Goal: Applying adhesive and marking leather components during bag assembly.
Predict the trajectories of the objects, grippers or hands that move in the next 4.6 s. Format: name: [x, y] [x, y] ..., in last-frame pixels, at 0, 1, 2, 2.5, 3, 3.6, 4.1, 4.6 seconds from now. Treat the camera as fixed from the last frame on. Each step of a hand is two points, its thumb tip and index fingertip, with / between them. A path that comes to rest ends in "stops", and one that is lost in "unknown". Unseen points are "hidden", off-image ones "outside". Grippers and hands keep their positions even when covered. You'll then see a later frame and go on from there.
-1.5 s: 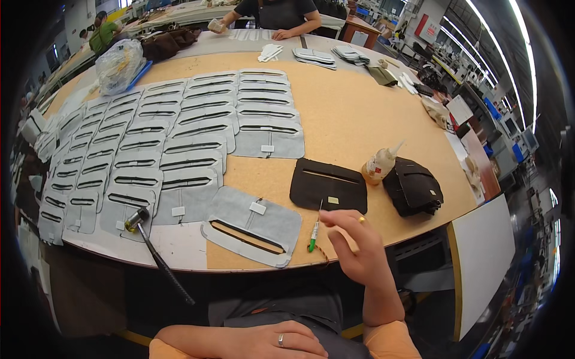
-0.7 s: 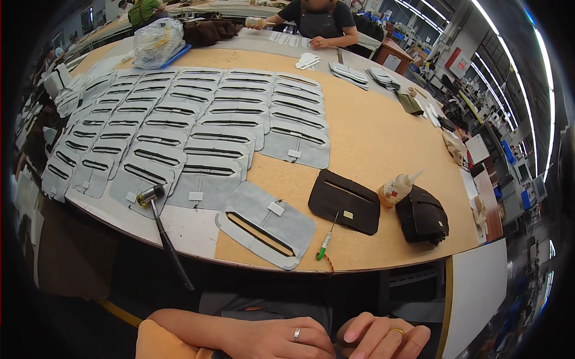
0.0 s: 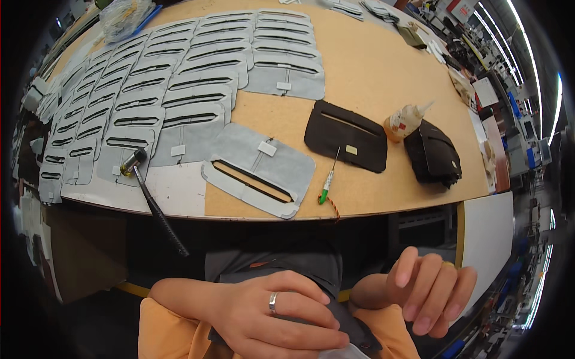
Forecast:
green-handled awl with cord: [328, 182] [327, 191] [323, 208] [329, 209] [346, 208] [310, 238] [340, 185] [336, 187]
left hand: outside [341, 342]/[396, 345] outside [287, 247]/[302, 228] [277, 219]/[288, 201] [287, 218]/[296, 202] [281, 216]/[292, 201] [279, 211]/[294, 193]
right hand: [440, 329]/[449, 314] [338, 187]/[331, 170] [315, 195]/[311, 182] [318, 195]/[317, 180] [322, 201]/[316, 196] [299, 219]/[301, 210] [320, 183]/[314, 190] [314, 185]/[311, 191]

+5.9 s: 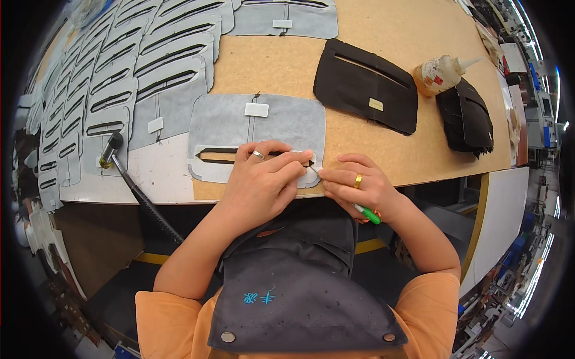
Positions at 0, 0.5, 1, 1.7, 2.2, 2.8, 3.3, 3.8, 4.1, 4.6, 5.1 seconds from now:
green-handled awl with cord: [358, 206] [357, 190] [366, 163] [362, 199] [350, 197] [397, 204] [363, 140] [354, 138] [358, 137] [444, 104] [361, 154]
grey-backed black slotted leather panel: [257, 136] [259, 136] [259, 138] [258, 139] [259, 137] [279, 165] [267, 144] [262, 143] [267, 140] [371, 82] [363, 86]
left hand: [289, 180]/[300, 174] [290, 178]/[302, 166] [293, 182]/[303, 169] [290, 187]/[304, 172] [289, 183]/[301, 172] [205, 174]/[205, 157] [197, 121]/[200, 132] [195, 120]/[202, 125] [201, 117]/[210, 120] [194, 128]/[192, 110] [168, 117]/[173, 106]
right hand: [331, 196]/[332, 191] [333, 182]/[335, 178] [334, 164]/[331, 163] [331, 191]/[331, 188] [325, 186]/[326, 169] [357, 178]/[370, 177] [340, 119]/[338, 120] [334, 125]/[337, 118] [340, 122]/[340, 116] [438, 86]/[438, 81] [354, 138]/[350, 122]

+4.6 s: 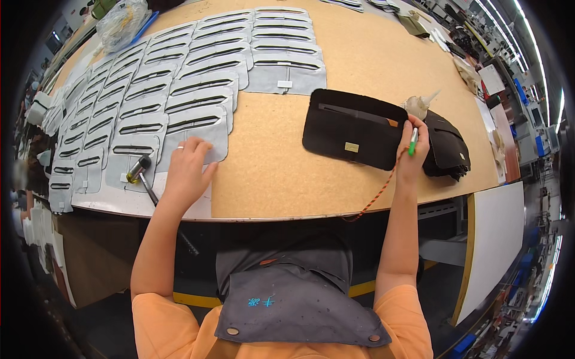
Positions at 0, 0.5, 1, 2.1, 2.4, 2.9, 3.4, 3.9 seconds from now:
green-handled awl with cord: [414, 137] [346, 186] [369, 178] [346, 199] [344, 220] [342, 212] [337, 205] [338, 198]
grey-backed black slotted leather panel: [198, 133] [191, 132] [258, 195] [263, 191] stops
left hand: [212, 163]/[212, 149] [190, 152]/[196, 144] [278, 231]/[295, 217] [285, 201]/[297, 195] [291, 196]/[295, 191] [287, 201]/[299, 195] [290, 199]/[301, 188] [289, 202]/[301, 191]
right hand: [408, 123]/[408, 119] [340, 173]/[336, 160] [344, 170]/[337, 167] [320, 200]/[322, 197] [324, 211]/[322, 205] [325, 203]/[324, 199] [316, 197]/[319, 193] [318, 189]/[319, 188]

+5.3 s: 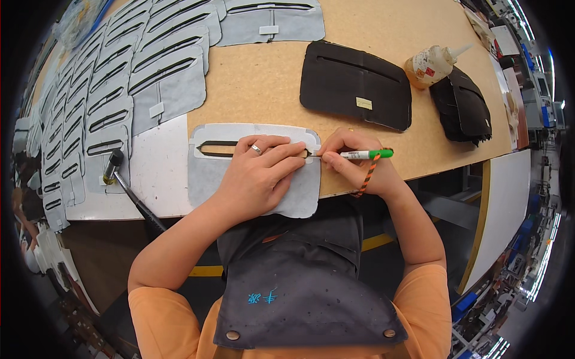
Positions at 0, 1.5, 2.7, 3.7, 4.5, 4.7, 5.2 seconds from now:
green-handled awl with cord: [357, 155] [329, 135] [349, 167] [328, 138] [351, 203] [344, 187] [344, 190]
grey-backed black slotted leather panel: [254, 170] [233, 153] stops
left hand: [287, 173]/[299, 163] [274, 186]/[280, 174] [278, 186]/[282, 177] [280, 180]/[281, 175] [277, 179]/[279, 171] [277, 180]/[284, 172] [280, 192]/[288, 172]
right hand: [327, 158]/[327, 158] [299, 145]/[300, 154] [314, 172]/[315, 169] [299, 153]/[302, 157] [322, 192]/[320, 190] [318, 184]/[318, 179] [317, 184]/[319, 180]

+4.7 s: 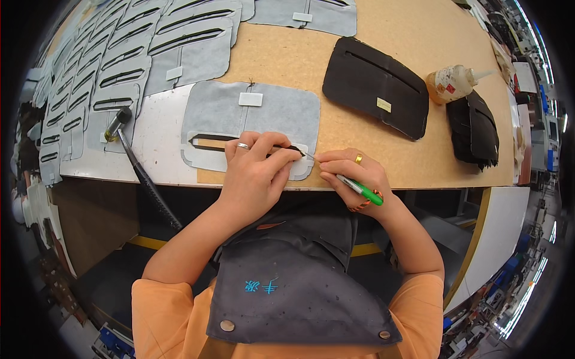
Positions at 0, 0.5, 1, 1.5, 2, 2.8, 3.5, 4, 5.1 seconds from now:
green-handled awl with cord: [351, 184] [351, 187] [345, 183] [355, 173] [353, 174] [322, 196] [357, 139] [354, 137] [425, 133]
grey-backed black slotted leather panel: [251, 128] [249, 131] [251, 131] [252, 131] [250, 131] [251, 129] [259, 142] [260, 139] [374, 85]
left hand: [284, 165]/[294, 158] [285, 179]/[297, 159] [288, 180]/[299, 159] [288, 182]/[299, 160] [287, 177]/[299, 141] [284, 178]/[283, 156] [195, 108]/[199, 90] [196, 106]/[202, 92] [190, 76]/[200, 70]
right hand: [325, 176]/[327, 171] [324, 176]/[327, 173] [317, 174]/[318, 169] [323, 163]/[326, 161] [324, 163]/[328, 160] [308, 190]/[310, 175] [334, 119]/[335, 126] [334, 116]/[336, 121] [420, 106]/[423, 94]

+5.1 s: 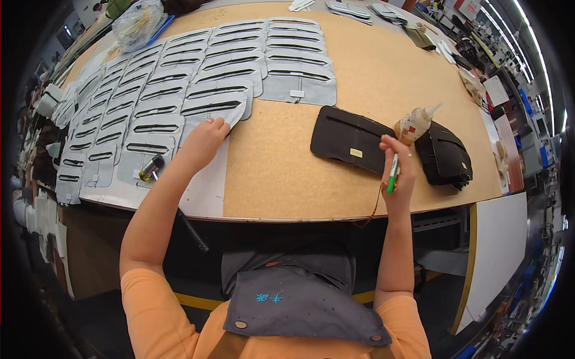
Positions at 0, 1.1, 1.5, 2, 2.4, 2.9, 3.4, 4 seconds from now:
green-handled awl with cord: [394, 168] [343, 173] [346, 224] [353, 219] [341, 215] [354, 195] stops
grey-backed black slotted leather panel: [212, 114] [268, 201] [268, 200] [269, 201] [268, 201] [268, 201] [269, 201] [281, 216]
left hand: [214, 137]/[222, 133] [289, 217]/[306, 202] [291, 213]/[304, 202] [292, 209]/[305, 201] [294, 210]/[306, 199] [291, 211]/[305, 200] [286, 190]/[293, 171] [268, 200]/[260, 184]
right hand: [387, 149]/[388, 139] [322, 178]/[322, 184] [322, 215]/[325, 210] [330, 213]/[330, 206] [322, 207]/[324, 203] [329, 193]/[328, 194] [329, 190]/[329, 194] [335, 185]/[331, 175]

